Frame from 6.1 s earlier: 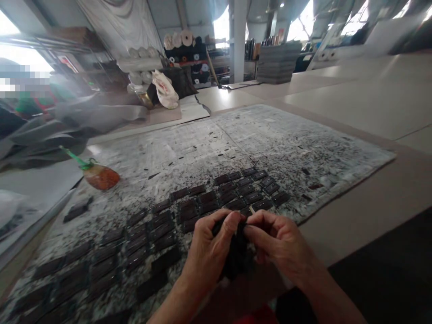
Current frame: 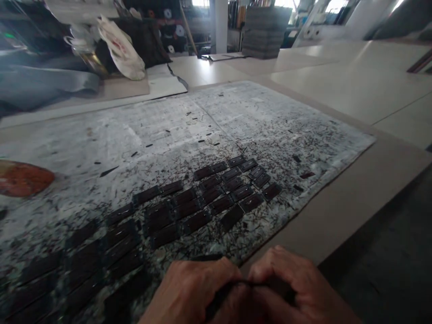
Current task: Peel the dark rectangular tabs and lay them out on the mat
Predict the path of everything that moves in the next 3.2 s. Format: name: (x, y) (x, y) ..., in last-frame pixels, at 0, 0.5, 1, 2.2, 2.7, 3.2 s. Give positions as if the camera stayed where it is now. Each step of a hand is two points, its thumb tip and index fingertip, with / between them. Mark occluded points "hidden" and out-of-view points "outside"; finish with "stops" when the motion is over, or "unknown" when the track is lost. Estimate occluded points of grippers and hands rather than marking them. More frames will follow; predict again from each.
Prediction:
stack of dark tabs: (226, 295) (242, 252) hidden hidden hidden hidden
left hand: (235, 288)/(234, 315) (235, 245)/(245, 236) unknown
right hand: (253, 288)/(254, 295) (264, 204)/(261, 210) (255, 201)/(253, 208) (275, 180)/(270, 182) (263, 195)/(263, 202) (262, 194)/(261, 196)

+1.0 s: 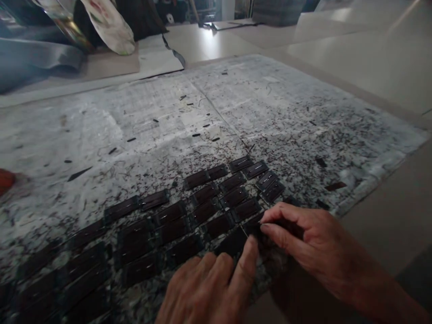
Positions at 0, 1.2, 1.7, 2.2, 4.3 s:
right hand: (265, 227)/(262, 236) (298, 202)/(288, 201) (275, 216)/(275, 226) (274, 216)/(273, 218) (285, 240)/(264, 217)

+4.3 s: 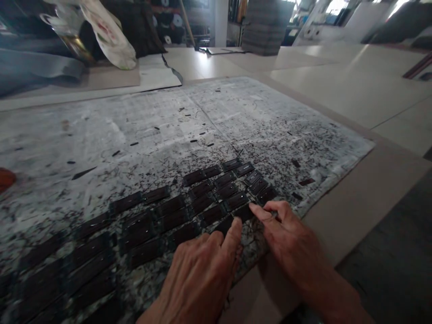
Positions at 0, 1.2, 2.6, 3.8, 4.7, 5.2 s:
stack of dark tabs: hidden (225, 269) (219, 258) (244, 244) hidden hidden
dark rectangular tab: hidden hidden hidden (268, 211) (265, 196) (264, 197)
right hand: (268, 224)/(251, 207) (278, 255)/(268, 248) (242, 269)/(241, 276) (277, 209)/(279, 212) (273, 193)/(274, 197) (275, 191)/(272, 194)

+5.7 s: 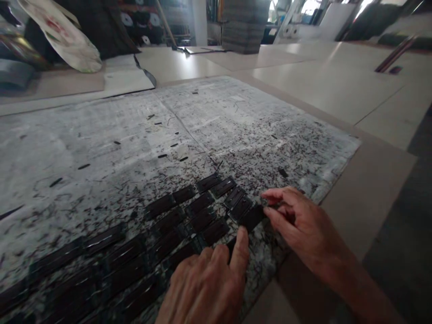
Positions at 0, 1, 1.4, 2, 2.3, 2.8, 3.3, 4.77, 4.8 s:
dark rectangular tab: (252, 218) (253, 222) (253, 222) (255, 231) (255, 231) (255, 231) (255, 231) hidden hidden
right hand: (270, 207)/(262, 200) (265, 247)/(247, 222) (274, 238)/(254, 225) unknown

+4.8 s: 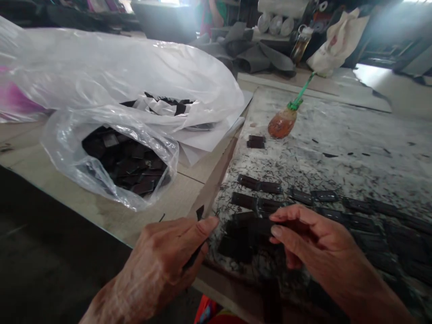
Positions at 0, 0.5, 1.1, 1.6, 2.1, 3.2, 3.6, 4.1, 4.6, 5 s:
stack of dark tabs: hidden (197, 224) (205, 227) (205, 226) (207, 226) (211, 205) (211, 206) (212, 204) stops
dark rectangular tab: (262, 228) (270, 239) (246, 220) stops
right hand: (271, 229)/(270, 225) (295, 248)/(282, 250) (275, 244)/(244, 231) (267, 243)/(239, 224) (269, 238)/(243, 229) (258, 212)/(245, 208) (254, 212)/(243, 208) (253, 213)/(241, 209) (274, 223)/(258, 218) (276, 234)/(256, 214)

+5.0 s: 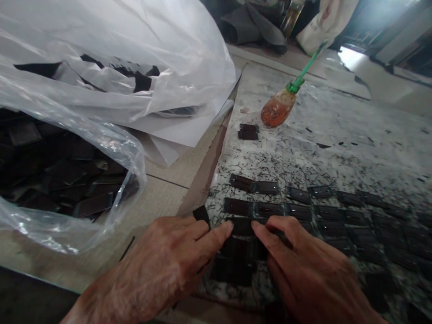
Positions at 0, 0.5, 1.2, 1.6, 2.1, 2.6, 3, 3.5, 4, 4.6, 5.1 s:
stack of dark tabs: (200, 216) (203, 216) (187, 285) (185, 288) (160, 282) hidden hidden hidden hidden hidden hidden
dark rectangular tab: (242, 227) (237, 225) (239, 214) (221, 213) (221, 219) (221, 222) stops
dark rectangular tab: hidden hidden hidden hidden (253, 261) (229, 255) (225, 253) (230, 253) (237, 252) (235, 251) (235, 250)
left hand: (209, 243)/(233, 227) (214, 247)/(230, 234) (216, 263)/(248, 230) (207, 268)/(236, 230) (187, 260)/(206, 240) (195, 294)/(221, 272) (189, 292)/(219, 272) (194, 282)/(221, 256) (198, 284)/(224, 259) (193, 285)/(221, 260) (194, 287)/(216, 264)
right hand: (279, 249)/(255, 225) (277, 251)/(247, 232) (263, 249)/(244, 231) (233, 254)/(211, 243) (262, 262)/(255, 273) (241, 254)/(235, 262) (236, 251)/(228, 257) (239, 244)/(236, 250) (254, 263)/(256, 279) (247, 257)/(253, 271) (251, 253)/(257, 271)

